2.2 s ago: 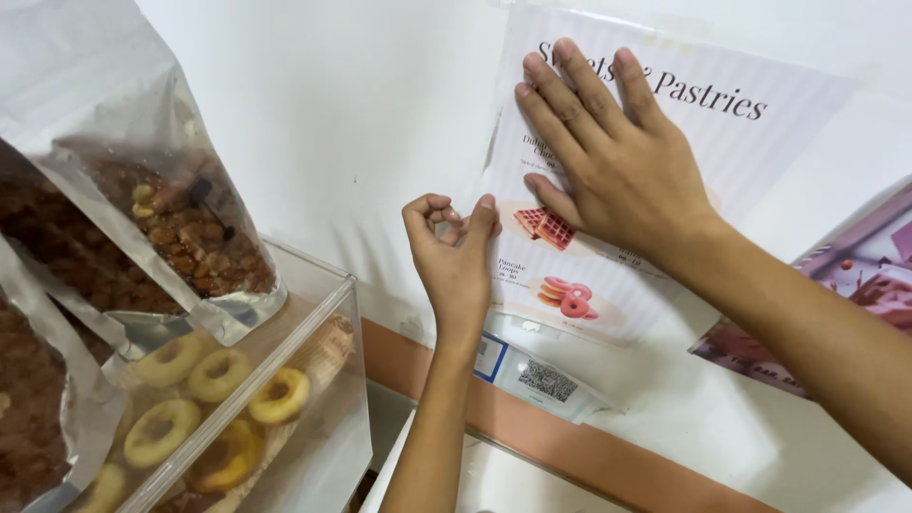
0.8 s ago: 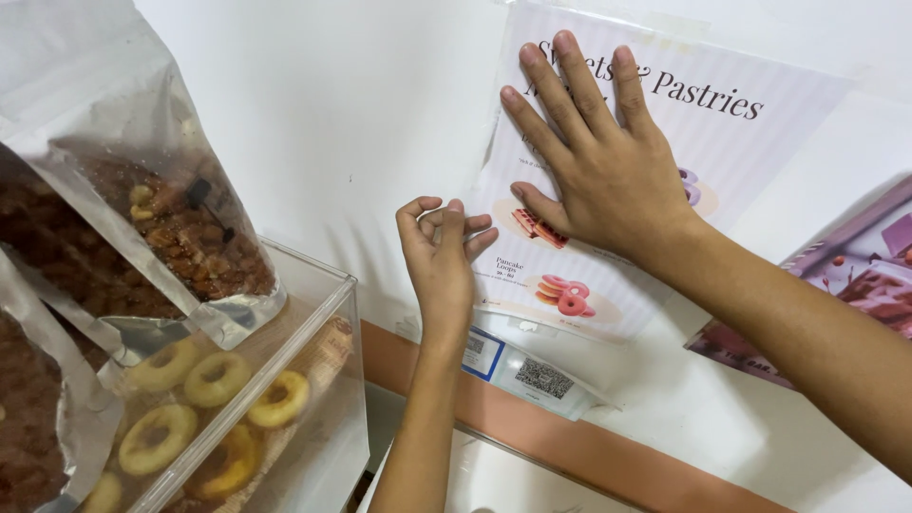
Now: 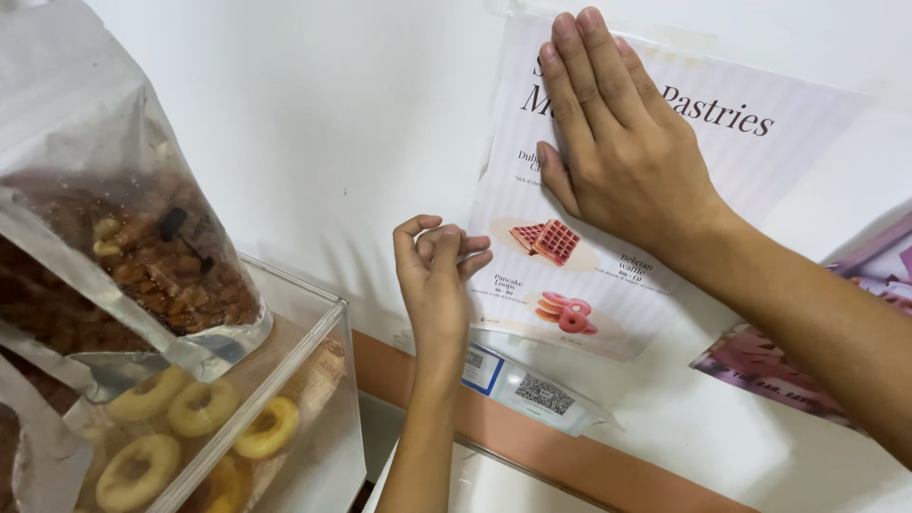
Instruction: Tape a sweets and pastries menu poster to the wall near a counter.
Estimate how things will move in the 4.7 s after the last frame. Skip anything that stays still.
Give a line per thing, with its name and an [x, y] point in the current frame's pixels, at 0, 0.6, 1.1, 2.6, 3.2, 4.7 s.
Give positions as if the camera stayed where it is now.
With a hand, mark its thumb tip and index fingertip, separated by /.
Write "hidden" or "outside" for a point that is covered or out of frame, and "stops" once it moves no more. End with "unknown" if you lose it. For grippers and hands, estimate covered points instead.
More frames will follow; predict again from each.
left hand: [447, 231]/[439, 222] [456, 55]/[459, 25] outside outside outside [473, 186]/[446, 179]
right hand: [548, 136]/[553, 46] [555, 131]/[562, 41] [560, 120]/[569, 27] [556, 130]/[561, 32] [559, 135]/[540, 44] [559, 149]/[552, 100]

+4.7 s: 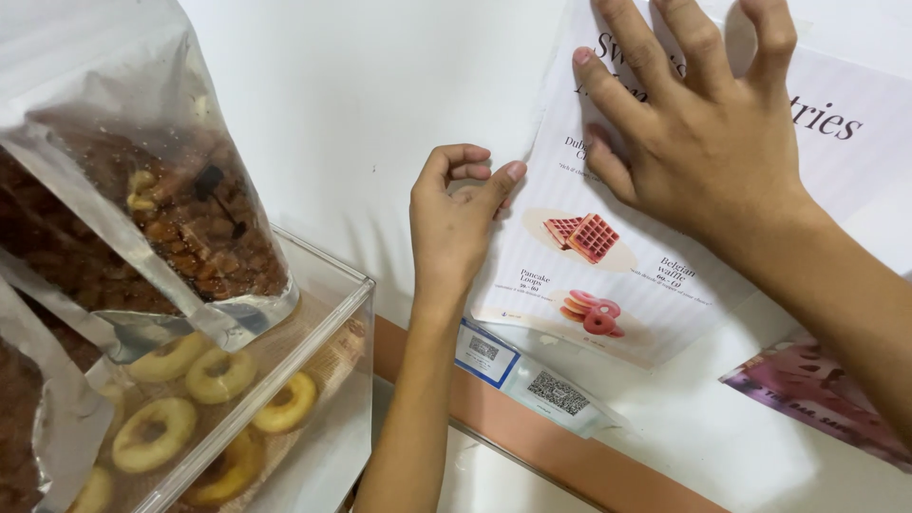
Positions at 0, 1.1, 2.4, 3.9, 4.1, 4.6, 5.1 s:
left hand: [518, 168]/[489, 158] [515, 156]/[495, 160] [518, 174]/[494, 176] [521, 192]/[490, 188] [517, 196]/[489, 191] [514, 195]/[483, 191] [515, 207]/[484, 205]
right hand: [616, 135]/[616, 82] [566, 159]/[563, 67] [556, 215]/[552, 124] [558, 219]/[544, 138] [555, 221]/[541, 138] [536, 237]/[525, 164] [538, 242]/[525, 177]

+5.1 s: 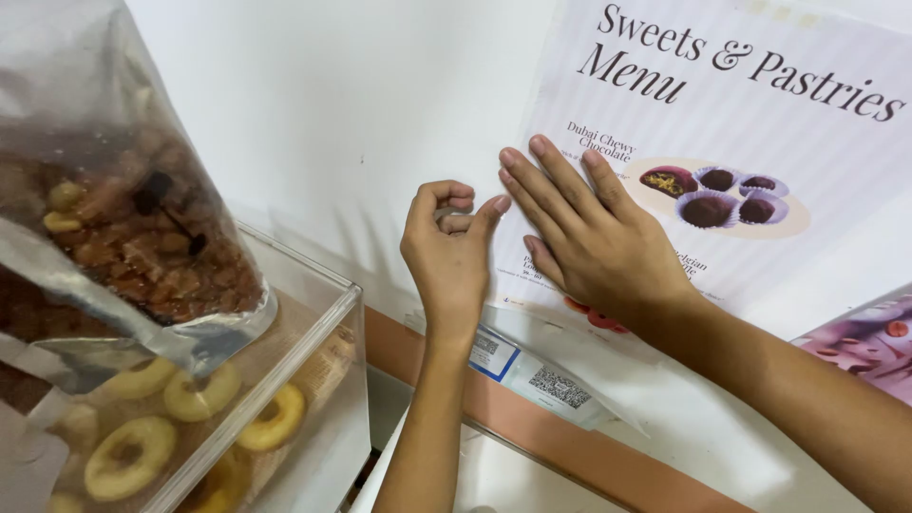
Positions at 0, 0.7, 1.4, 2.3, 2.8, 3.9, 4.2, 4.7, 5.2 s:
sweets and pastries menu poster: [693, 182] [698, 174] [689, 172] [698, 162] [690, 165] [699, 159] [687, 157] [685, 172] [684, 172]
left hand: [503, 199]/[469, 197] [471, 213]/[463, 209] [472, 240]/[459, 221] outside outside [488, 248]/[452, 219] [487, 247]/[478, 216] [674, 140]/[709, 63] [585, 283]/[571, 225]
right hand: [529, 236]/[512, 167] [531, 248]/[511, 175] [526, 273]/[497, 192] [513, 279]/[489, 209] [506, 279]/[481, 214] [682, 325]/[696, 260] [652, 388]/[642, 333] [743, 161]/[779, 62] [617, 322]/[603, 275]

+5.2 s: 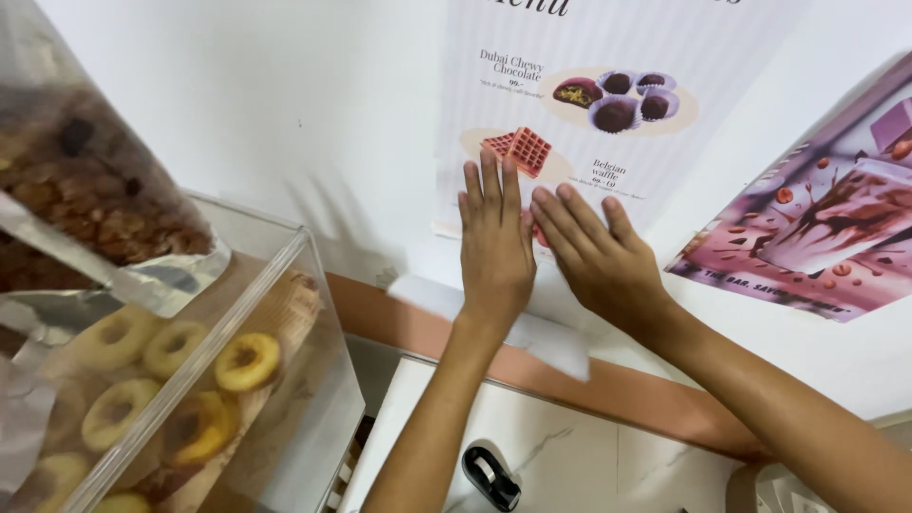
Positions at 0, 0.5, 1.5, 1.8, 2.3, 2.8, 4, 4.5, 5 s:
sweets and pastries menu poster: [598, 93] [599, 81] [603, 80] [602, 81] [593, 82] [588, 74] [580, 77] [593, 82] [613, 97]
left hand: [530, 211]/[508, 157] [502, 278]/[483, 227] [430, 224]/[432, 213] [430, 217]/[419, 196] [490, 183]/[442, 131] [473, 187]/[439, 129] outside [627, 5]/outside [558, 189]/[496, 138]
right hand: [562, 241]/[544, 200] [574, 304]/[541, 265] [575, 309]/[553, 273] [576, 306]/[554, 271] [586, 193]/[573, 138] outside outside [703, 48]/outside [618, 235]/[657, 181]

